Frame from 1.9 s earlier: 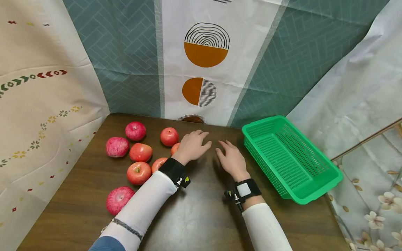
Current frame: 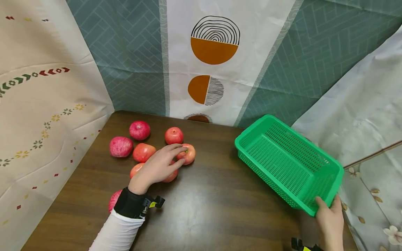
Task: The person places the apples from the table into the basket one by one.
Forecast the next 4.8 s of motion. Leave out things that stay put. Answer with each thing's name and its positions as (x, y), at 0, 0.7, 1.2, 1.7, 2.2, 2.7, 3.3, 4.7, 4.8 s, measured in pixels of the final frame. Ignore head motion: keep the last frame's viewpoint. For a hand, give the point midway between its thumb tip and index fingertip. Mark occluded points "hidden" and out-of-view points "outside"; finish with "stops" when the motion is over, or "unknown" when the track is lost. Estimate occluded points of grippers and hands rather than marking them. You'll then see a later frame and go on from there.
green plastic basket: (288, 165) (255, 172) (248, 172) (247, 172) (245, 172) (245, 172) stops
red-yellow apple: (186, 154) (186, 154) (186, 154) (188, 155) (188, 155) (188, 154) (188, 154) (201, 141) (211, 143)
left hand: (184, 155) (181, 152) (188, 150) (190, 155) (189, 158) (189, 157) (188, 156) (203, 143) (212, 147)
right hand: (328, 193) (305, 184) (302, 181) (301, 185) (299, 186) (298, 185) stops

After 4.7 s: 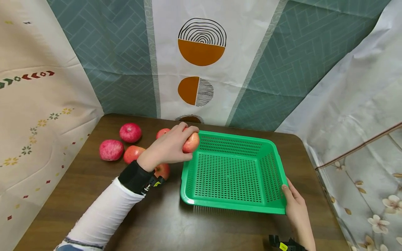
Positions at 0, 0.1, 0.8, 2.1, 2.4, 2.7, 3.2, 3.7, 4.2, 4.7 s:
red-yellow apple: (189, 142) (199, 144) (238, 166) (255, 186) (259, 189) (258, 190) (261, 192) stops
left hand: (193, 144) (202, 147) (239, 172) (254, 194) (258, 196) (258, 197) (262, 199) stops

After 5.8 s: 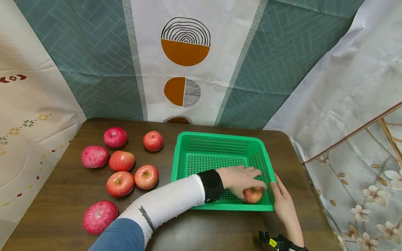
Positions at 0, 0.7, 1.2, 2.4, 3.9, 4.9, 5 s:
left hand: (255, 195) (227, 172) (181, 168) (151, 183) (151, 179) stops

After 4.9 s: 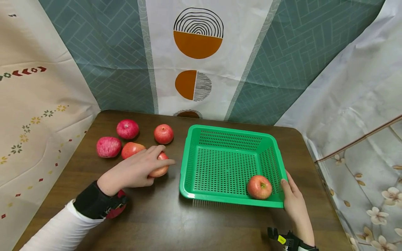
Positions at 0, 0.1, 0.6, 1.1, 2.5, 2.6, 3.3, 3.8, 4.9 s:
red-yellow apple: (158, 165) (159, 164) (171, 160) (185, 156) (214, 154) (216, 156) (230, 155) (245, 155) (256, 156)
left hand: (162, 171) (163, 170) (176, 166) (191, 163) (216, 161) (219, 162) (232, 162) (247, 159) (257, 159)

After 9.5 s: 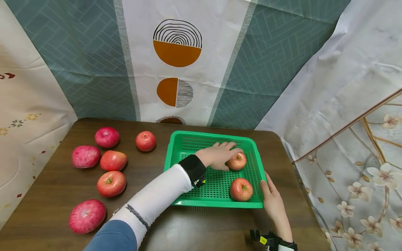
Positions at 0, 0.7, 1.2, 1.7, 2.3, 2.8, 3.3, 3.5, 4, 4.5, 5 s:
left hand: (234, 161) (215, 155) (194, 154) (176, 158) (116, 176) (99, 202) (100, 211) (100, 215) (99, 218) (97, 216) (95, 215)

